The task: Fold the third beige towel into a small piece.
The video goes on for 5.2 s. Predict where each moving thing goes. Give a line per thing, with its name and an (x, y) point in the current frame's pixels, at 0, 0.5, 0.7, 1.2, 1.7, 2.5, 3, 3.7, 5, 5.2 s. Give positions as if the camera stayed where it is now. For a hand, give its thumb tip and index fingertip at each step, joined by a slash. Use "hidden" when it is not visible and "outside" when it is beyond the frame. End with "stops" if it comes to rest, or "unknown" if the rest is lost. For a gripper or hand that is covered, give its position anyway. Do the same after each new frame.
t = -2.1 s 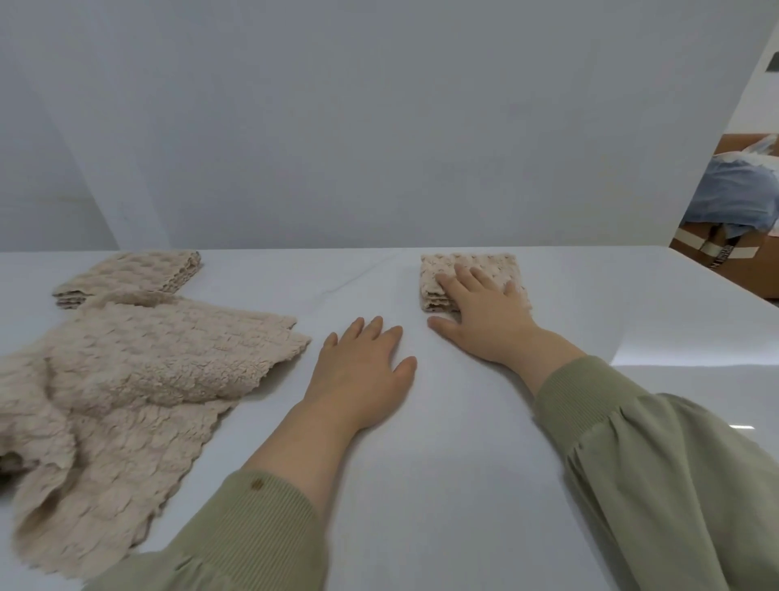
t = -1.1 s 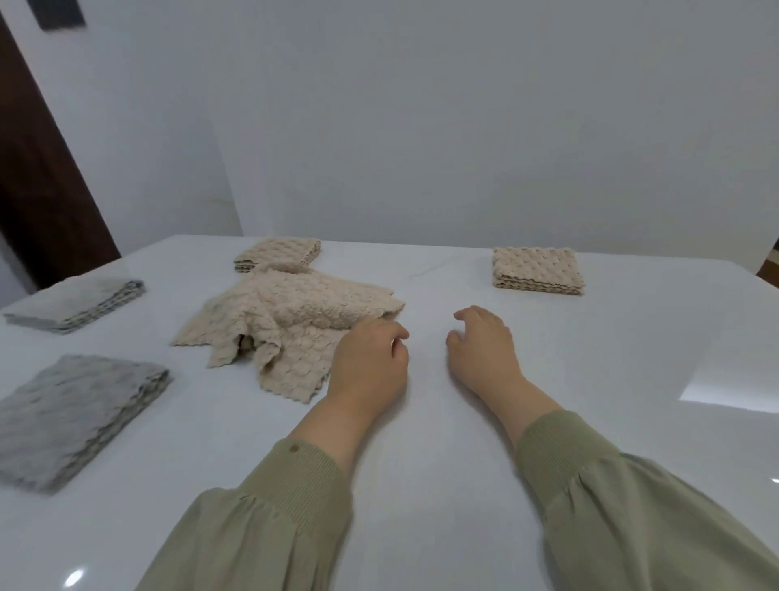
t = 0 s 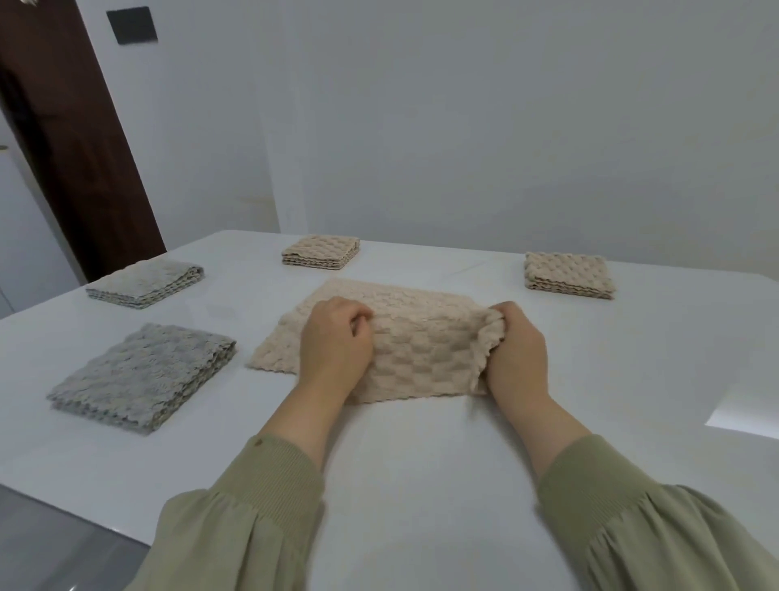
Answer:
beige textured towel: (408, 344) (417, 349) (427, 340) (475, 361) (505, 358) (471, 363) (472, 349) (488, 403) (479, 431) (479, 433)
beige textured towel: (290, 338) (290, 338) (290, 338) (346, 322) (337, 320) (319, 314) stops
left hand: (356, 315)/(370, 311) (368, 336)/(378, 326) (372, 328)/(366, 310) (371, 339)/(363, 316) (394, 342)/(387, 307) (407, 321)/(413, 307) (499, 428)/(472, 407) (428, 331)/(447, 359) (400, 338)/(407, 314) (402, 342)/(407, 313)
right hand: (495, 334)/(478, 322) (417, 356)/(422, 345) (475, 319)/(468, 333) (436, 361)/(441, 349) (444, 346)/(462, 314) (471, 337)/(469, 318) (524, 391)/(521, 385) (560, 324)/(563, 357) (558, 342)/(542, 324) (559, 353)/(540, 318)

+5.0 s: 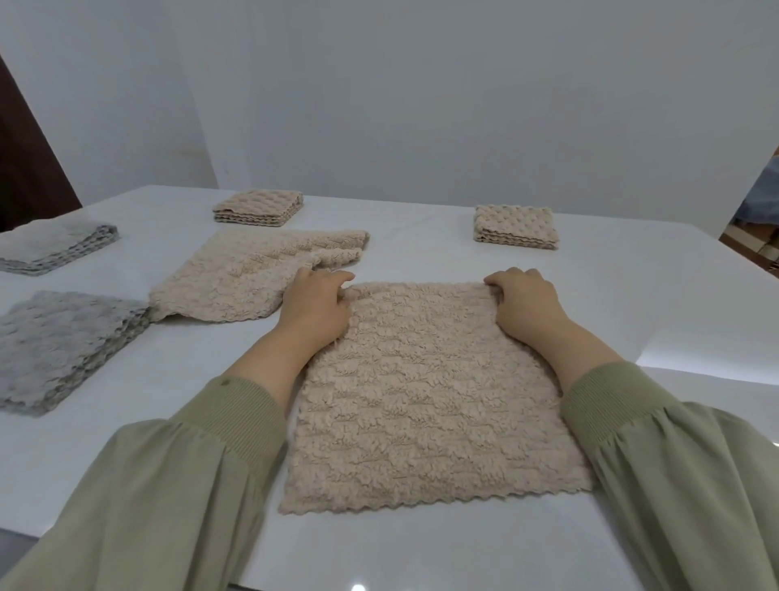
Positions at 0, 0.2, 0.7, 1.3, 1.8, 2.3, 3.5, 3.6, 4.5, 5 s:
beige textured towel: (428, 384) (428, 386) (431, 379) (419, 311) (412, 318) (419, 317) (420, 323) (421, 323) (418, 339) (423, 342)
left hand: (342, 295)/(349, 270) (343, 298)/(349, 268) (328, 265)/(320, 282) (320, 261)/(329, 273) (299, 316)/(317, 310) (314, 319)/(328, 317) (320, 347)/(329, 358) (334, 322)/(340, 336) (378, 333)/(365, 300) (363, 335)/(354, 302)
right hand: (502, 292)/(487, 275) (502, 303)/(485, 268) (523, 278)/(530, 289) (504, 263)/(490, 284) (509, 332)/(489, 334) (538, 315)/(516, 308) (552, 329)/(536, 323) (522, 315)/(515, 299) (458, 300)/(457, 282) (403, 328)/(399, 301)

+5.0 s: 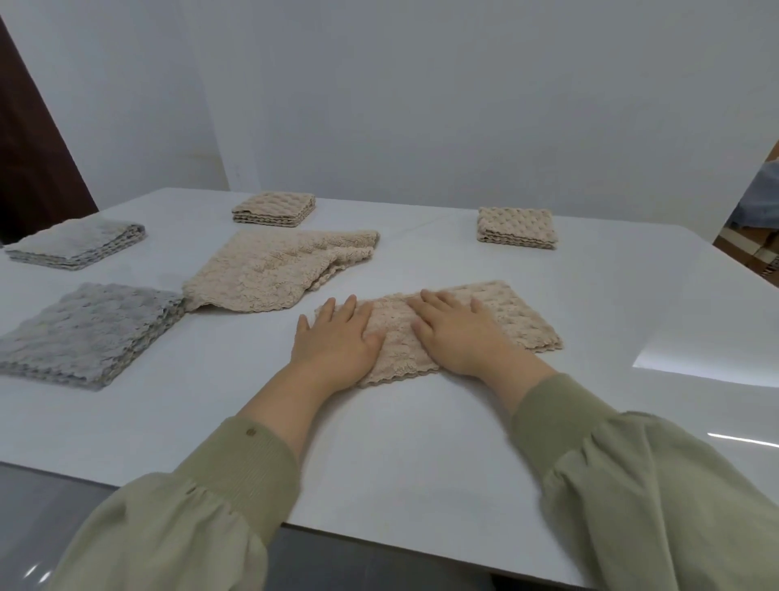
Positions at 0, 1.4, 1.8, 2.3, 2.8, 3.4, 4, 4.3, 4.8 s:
beige textured towel: (432, 331) (420, 390) (427, 387) (429, 391) (425, 390) (422, 383) (411, 294) (406, 304) (406, 307)
left hand: (378, 324)/(369, 295) (374, 308)/(380, 289) (391, 287)/(392, 276) (404, 302)/(389, 276) (398, 296)/(366, 249) (378, 283)/(371, 280) (357, 245)/(373, 245) (366, 280)/(368, 280) (366, 306)/(374, 293)
right hand: (414, 318)/(409, 295) (419, 324)/(402, 300) (486, 292)/(474, 276) (442, 292)/(456, 285) (457, 298)/(460, 274) (439, 296)/(455, 303) (471, 233)/(453, 231) (459, 282)/(447, 276) (445, 314)/(440, 306)

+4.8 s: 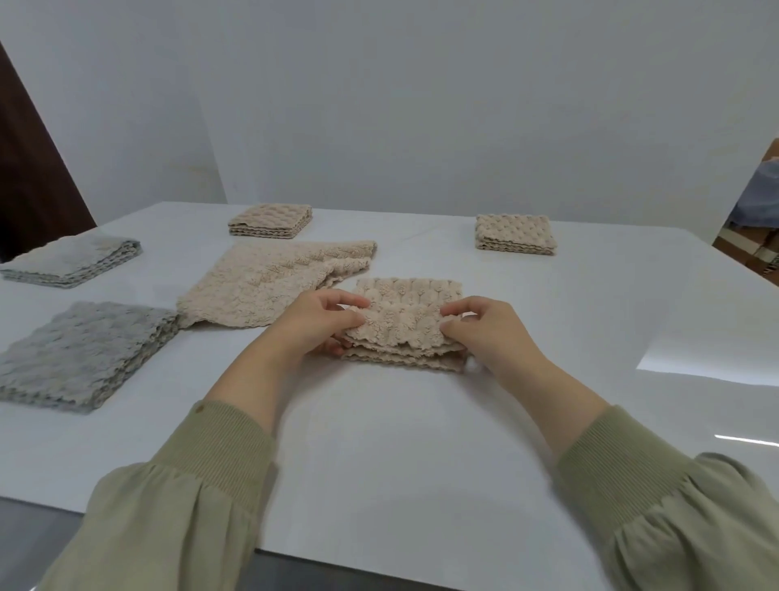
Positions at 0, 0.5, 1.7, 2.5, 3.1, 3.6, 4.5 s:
beige textured towel: (404, 319) (405, 321) (410, 322) (402, 321) (409, 328) (406, 336) (404, 341)
left hand: (364, 318)/(372, 305) (352, 329)/(368, 316) (401, 332)/(402, 298) (370, 298)/(356, 277) (384, 321)/(375, 303) (344, 299)/(348, 290) (396, 319)/(391, 294)
right hand: (444, 326)/(439, 317) (443, 333)/(444, 331) (449, 344)/(443, 347) (429, 333)/(424, 305) (459, 334)/(422, 309) (387, 309)/(390, 287) (409, 301)/(402, 287)

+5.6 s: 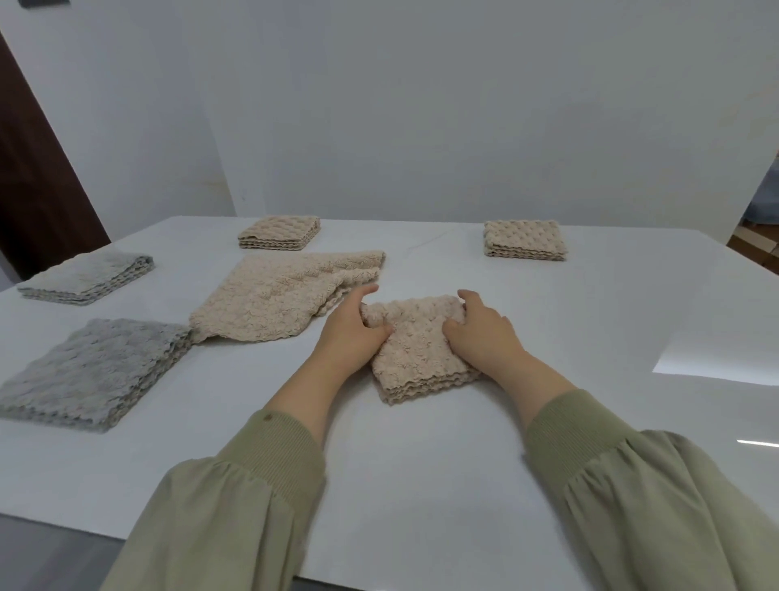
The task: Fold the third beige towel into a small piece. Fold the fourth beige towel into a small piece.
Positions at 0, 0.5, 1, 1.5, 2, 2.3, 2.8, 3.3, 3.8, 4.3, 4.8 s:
beige textured towel: (419, 345) (444, 324) (503, 310) (617, 320) (716, 315) (712, 311) (707, 309) (715, 301) stops
beige textured towel: (280, 291) (280, 291) (280, 291) (280, 291) (280, 291) (280, 291) (280, 291) (280, 291) (280, 291) (354, 302) (365, 309)
left hand: (392, 322)/(381, 283) (425, 303)/(409, 262) (515, 290)/(502, 289) (645, 304)/(590, 294) (741, 315)/(733, 308) (760, 310)/(733, 299) (755, 330)/(723, 299) (499, 326)/(486, 298) (319, 322)/(293, 284) (386, 330)/(374, 351) (376, 361)/(377, 328)
right hand: (448, 318)/(459, 290) (462, 294)/(463, 299) (541, 279)/(546, 279) (706, 297)/(698, 306) outside outside outside (550, 311)/(540, 287) (403, 310)/(405, 284) (403, 347)/(396, 314) (422, 349)/(413, 332)

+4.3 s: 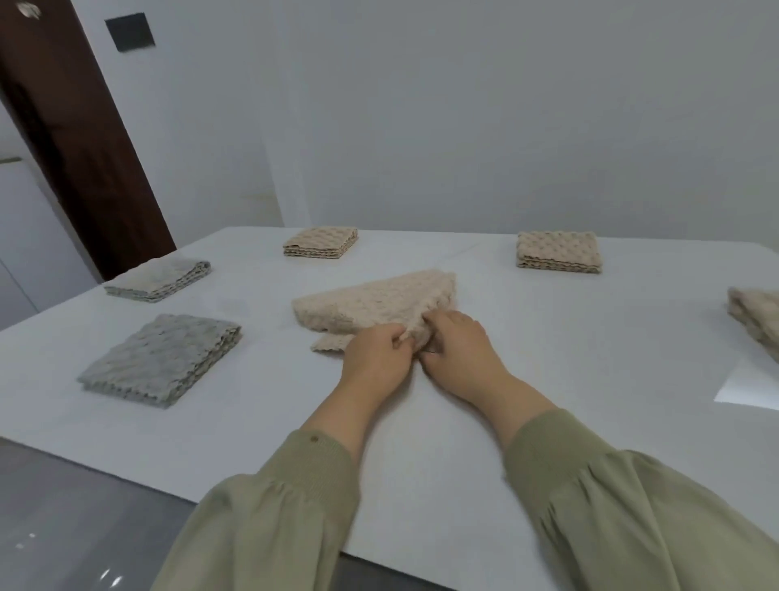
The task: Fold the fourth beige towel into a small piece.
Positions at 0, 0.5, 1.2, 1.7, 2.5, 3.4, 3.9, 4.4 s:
beige textured towel: (383, 307) (393, 314) (394, 335) (458, 358) (444, 363) (445, 402) stops
left hand: (409, 333)/(397, 353) (399, 362)/(402, 332) (334, 333)/(348, 339) (362, 340)/(356, 318) (395, 373)/(397, 343) (350, 330)/(361, 328) (368, 331)/(362, 320) (373, 319)/(371, 304)
right hand: (425, 351)/(421, 319) (444, 354)/(436, 337) (422, 348)/(423, 336) (440, 334)/(462, 352) (426, 392)/(428, 342) (512, 328)/(506, 317) (527, 323)/(515, 302) (531, 325)/(518, 314)

